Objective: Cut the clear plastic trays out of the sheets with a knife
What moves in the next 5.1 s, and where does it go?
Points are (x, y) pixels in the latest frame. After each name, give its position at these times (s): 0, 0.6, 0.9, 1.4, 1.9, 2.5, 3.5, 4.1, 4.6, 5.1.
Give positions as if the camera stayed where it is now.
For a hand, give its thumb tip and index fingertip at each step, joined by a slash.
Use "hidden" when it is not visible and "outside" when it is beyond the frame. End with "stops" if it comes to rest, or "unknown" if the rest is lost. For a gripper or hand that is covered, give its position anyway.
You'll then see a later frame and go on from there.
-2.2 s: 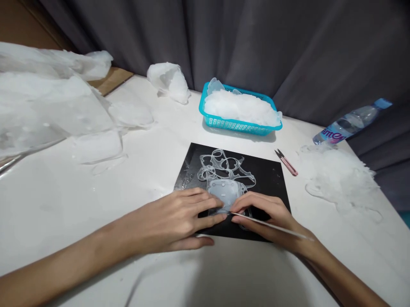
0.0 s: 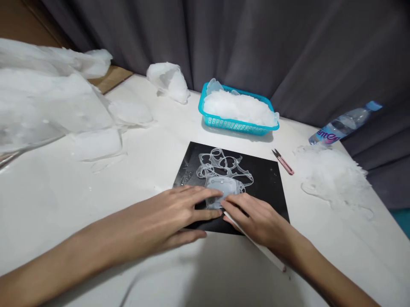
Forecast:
white craft knife: (253, 241) (254, 242) (304, 180) (296, 209) (267, 229) (287, 241) (314, 187) (277, 191) (391, 163) (364, 181)
clear plastic tray: (222, 191) (224, 188) (260, 166) (237, 195) (216, 199) (217, 193) (219, 222) (224, 216) (220, 192) (217, 72)
tangle of plastic trimmings: (223, 165) (223, 165) (230, 178) (232, 180) (233, 178) (236, 179) (262, 164) (254, 164) (347, 162) hidden
left hand: (205, 233)/(224, 216) (228, 200)/(221, 217) (209, 207)/(208, 218) (229, 207)/(225, 175) (234, 202)/(215, 194) (234, 187)/(223, 188) (238, 235)/(233, 219) (237, 208)/(238, 216) (226, 176)/(234, 184) (218, 63)/(218, 72)
right hand: (227, 218)/(220, 206) (229, 210)/(222, 202) (281, 159)/(272, 161) (253, 201)/(242, 200) (238, 204)/(232, 200) (251, 197)/(251, 197) (292, 160)/(290, 167) (260, 171)/(260, 169) (364, 141)/(366, 151) (370, 145)/(356, 140)

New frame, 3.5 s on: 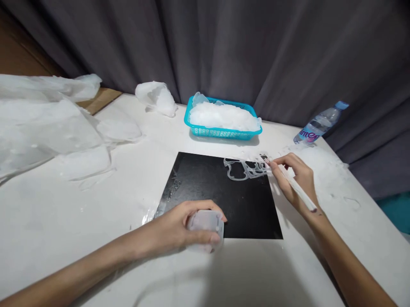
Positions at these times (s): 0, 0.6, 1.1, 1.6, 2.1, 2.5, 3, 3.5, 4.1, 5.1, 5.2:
white craft knife: (295, 185) (265, 192) (363, 156) (340, 175) (291, 188) (273, 191) (269, 199) stops
clear plastic tray: (206, 229) (211, 221) (205, 199) (196, 90) (200, 100) (217, 101) (241, 115) (239, 116) (237, 117) (233, 114) (233, 114)
tangle of plastic trimmings: (247, 168) (242, 169) (326, 158) hidden hidden hidden hidden hidden hidden hidden hidden
left hand: (223, 238)/(222, 224) (221, 213)/(225, 221) (208, 183)/(220, 189) (193, 84)/(198, 89) (220, 117)/(215, 104) (221, 104)/(223, 97) (239, 117)/(240, 108) unknown
right hand: (273, 162)/(273, 169) (248, 175)/(248, 173) (337, 138)/(341, 147) (339, 142)/(329, 138) (278, 159)/(274, 159) (260, 166)/(256, 168) (251, 172)/(245, 171) stops

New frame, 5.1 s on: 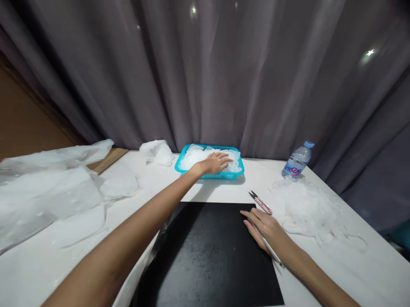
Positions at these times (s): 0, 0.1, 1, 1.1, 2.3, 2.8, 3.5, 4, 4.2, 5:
white craft knife: (269, 247) (268, 248) (268, 251) (267, 250) (265, 275) (241, 301) (279, 242) (271, 239) (271, 241) (271, 257)
molded clear plastic sheet: (156, 153) (156, 153) (148, 154) (148, 153) (191, 241) (194, 236) (220, 254) (220, 259) (221, 261) (210, 253)
left hand: (228, 164)/(233, 161) (230, 167)/(231, 161) (144, 140)/(138, 138) (143, 133)/(137, 130) (172, 205)/(161, 209) (178, 218)/(172, 205) outside (191, 238)/(191, 238) (197, 242)/(190, 240) (182, 213)/(173, 217)
right hand: (247, 220)/(239, 213) (248, 220)/(240, 213) (247, 222)/(239, 215) (247, 223)/(238, 215) (240, 239)/(236, 234) (228, 264)/(226, 269) (267, 217)/(258, 213) (254, 222)/(255, 215) (252, 219)/(256, 216) (251, 230)/(248, 225)

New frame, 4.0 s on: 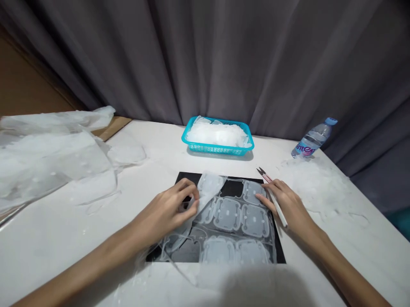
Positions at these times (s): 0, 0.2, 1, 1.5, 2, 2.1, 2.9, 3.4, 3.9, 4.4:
white craft knife: (278, 209) (278, 210) (280, 223) (258, 259) (255, 264) (253, 266) (277, 231) (290, 213) stops
molded clear plastic sheet: (224, 223) (225, 225) (215, 218) (211, 218) (215, 221) (210, 220) (218, 214) (217, 211) (215, 210) (215, 207)
left hand: (198, 204)/(198, 204) (204, 207)/(197, 206) (188, 181)/(179, 185) (189, 185)/(181, 182) (190, 183)/(183, 179) (189, 193)/(186, 178) (224, 236)/(231, 213) (227, 255)/(235, 231) (232, 251)/(232, 234) (236, 249)/(234, 224)
right hand: (259, 194)/(260, 189) (258, 192)/(261, 190) (256, 201)/(254, 197) (235, 242)/(233, 225) (233, 297)/(220, 285) (242, 239)/(233, 226) (258, 209)/(261, 202) (249, 214)/(241, 208) (240, 220)/(232, 216) (239, 217)/(236, 217)

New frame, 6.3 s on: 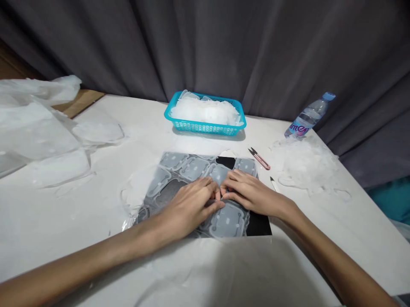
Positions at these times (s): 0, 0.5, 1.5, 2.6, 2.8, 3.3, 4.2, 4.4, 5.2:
molded clear plastic sheet: (202, 183) (201, 184) (201, 184) (198, 187) (199, 186) (199, 187) (200, 189) (199, 191) (201, 197)
clear plastic tray: hidden hidden (239, 175) (252, 172) (251, 178) (253, 185) (255, 190) (256, 188) (267, 199)
left hand: (223, 201)/(215, 202) (222, 204)/(217, 208) (232, 190)/(231, 191) (230, 208)/(236, 183) (232, 204)/(236, 193) (246, 202)/(241, 205) (254, 204)/(248, 209) (248, 205)/(241, 216) (182, 173)/(166, 167)
right hand: (223, 195)/(225, 197) (224, 191)/(225, 194) (242, 177)/(255, 174) (238, 179)/(256, 171) (237, 186)/(247, 172) (246, 198)/(243, 183) (248, 198)/(243, 191) (248, 195)/(245, 195) (262, 211)/(260, 210)

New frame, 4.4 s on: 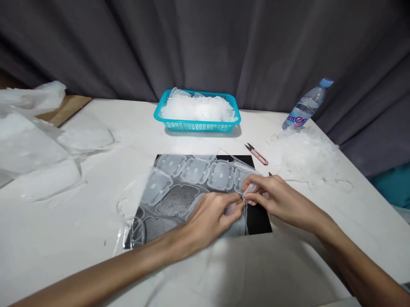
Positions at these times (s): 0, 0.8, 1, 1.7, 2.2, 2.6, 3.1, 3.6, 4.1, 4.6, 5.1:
molded clear plastic sheet: (195, 194) (197, 200) (193, 200) (192, 207) (189, 210) (190, 208) (193, 211) (193, 209) (195, 211) (193, 212) (197, 216)
clear plastic tray: (254, 187) (265, 197) (255, 191) hidden hidden (171, 147) (180, 144) (175, 141) (180, 143) (178, 142) (185, 141)
left hand: (246, 205)/(240, 216) (175, 177)/(159, 172) (173, 184)/(154, 184) (156, 176)/(165, 180) (157, 181)/(157, 194) (155, 186)/(153, 196) (159, 188)/(159, 197) (153, 179)/(162, 178) (171, 190)/(173, 189) (171, 187)/(166, 189) (175, 185)/(172, 194)
right hand: (246, 194)/(242, 195) (260, 210)/(259, 209) (243, 199)/(243, 202) (153, 177)/(150, 172) (160, 175)/(166, 178) (160, 175)/(163, 179) (163, 176)/(166, 181) (157, 167)/(156, 170) (179, 191)/(176, 186) (173, 185)/(177, 188) (173, 185)/(181, 186)

